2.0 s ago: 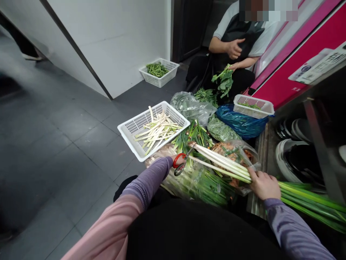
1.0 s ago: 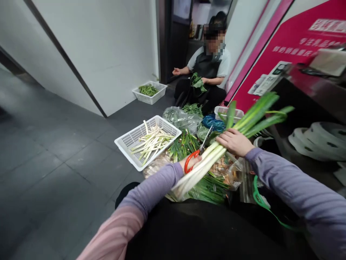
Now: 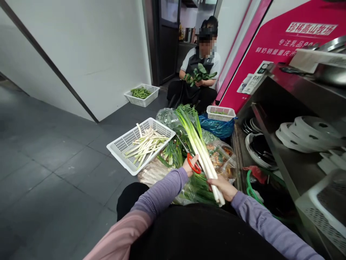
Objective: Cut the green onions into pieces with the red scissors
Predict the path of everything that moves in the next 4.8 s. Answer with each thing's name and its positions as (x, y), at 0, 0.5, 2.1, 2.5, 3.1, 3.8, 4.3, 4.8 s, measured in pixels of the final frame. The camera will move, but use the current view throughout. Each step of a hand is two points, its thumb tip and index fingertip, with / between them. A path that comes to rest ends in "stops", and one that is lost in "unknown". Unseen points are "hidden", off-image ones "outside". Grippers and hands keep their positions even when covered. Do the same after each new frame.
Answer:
red-handled scissors: (190, 157) (184, 159) (182, 158) (184, 162) (188, 169) stops
bunch of green onions: (201, 152) (210, 151) (213, 158) (222, 163) (223, 161) (221, 166) (228, 165) (225, 162)
left hand: (200, 153)/(199, 157) (183, 167)/(183, 165) (181, 164)/(179, 163) unknown
right hand: (206, 182)/(208, 177) (230, 182)/(227, 177) (229, 183)/(224, 178) (236, 177)/(235, 174) (234, 173)/(235, 170) (231, 177)/(230, 173) (239, 171)/(235, 167) (233, 165)/(228, 162)

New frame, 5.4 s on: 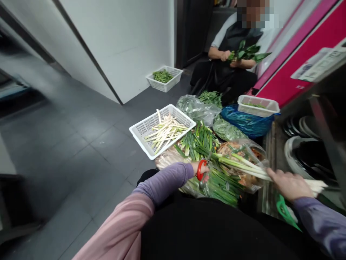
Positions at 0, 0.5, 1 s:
red-handled scissors: (205, 166) (188, 152) (178, 143)
bunch of green onions: (262, 173) (175, 128) (174, 123)
left hand: (209, 170)/(209, 173) (193, 161)/(191, 159) (188, 146)/(185, 149)
right hand: (276, 175)/(268, 171) (192, 129)/(187, 125) (219, 173)/(218, 174)

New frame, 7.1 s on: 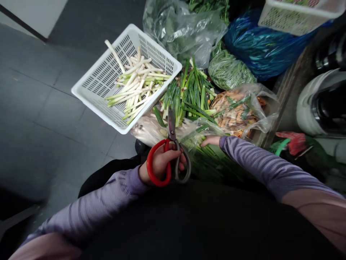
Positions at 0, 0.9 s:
red-handled scissors: (172, 142) (166, 180)
left hand: (186, 153)/(183, 152) (166, 185)/(158, 189)
right hand: (200, 146)/(198, 143) (193, 139)/(194, 140)

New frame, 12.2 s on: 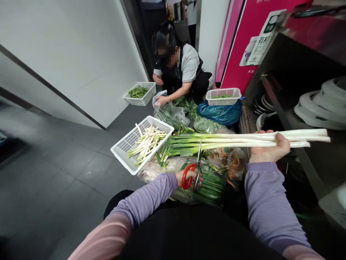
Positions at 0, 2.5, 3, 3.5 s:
red-handled scissors: (196, 168) (169, 166) (148, 164) (152, 164)
bunch of green onions: (243, 141) (210, 151) (127, 142) (136, 141)
left hand: (197, 181)/(201, 176) (173, 172)/(175, 163) (150, 172)/(155, 161) (158, 164)/(162, 160)
right hand: (276, 137)/(275, 136) (230, 143)/(232, 144) (153, 127)/(155, 133) (205, 180)/(205, 181)

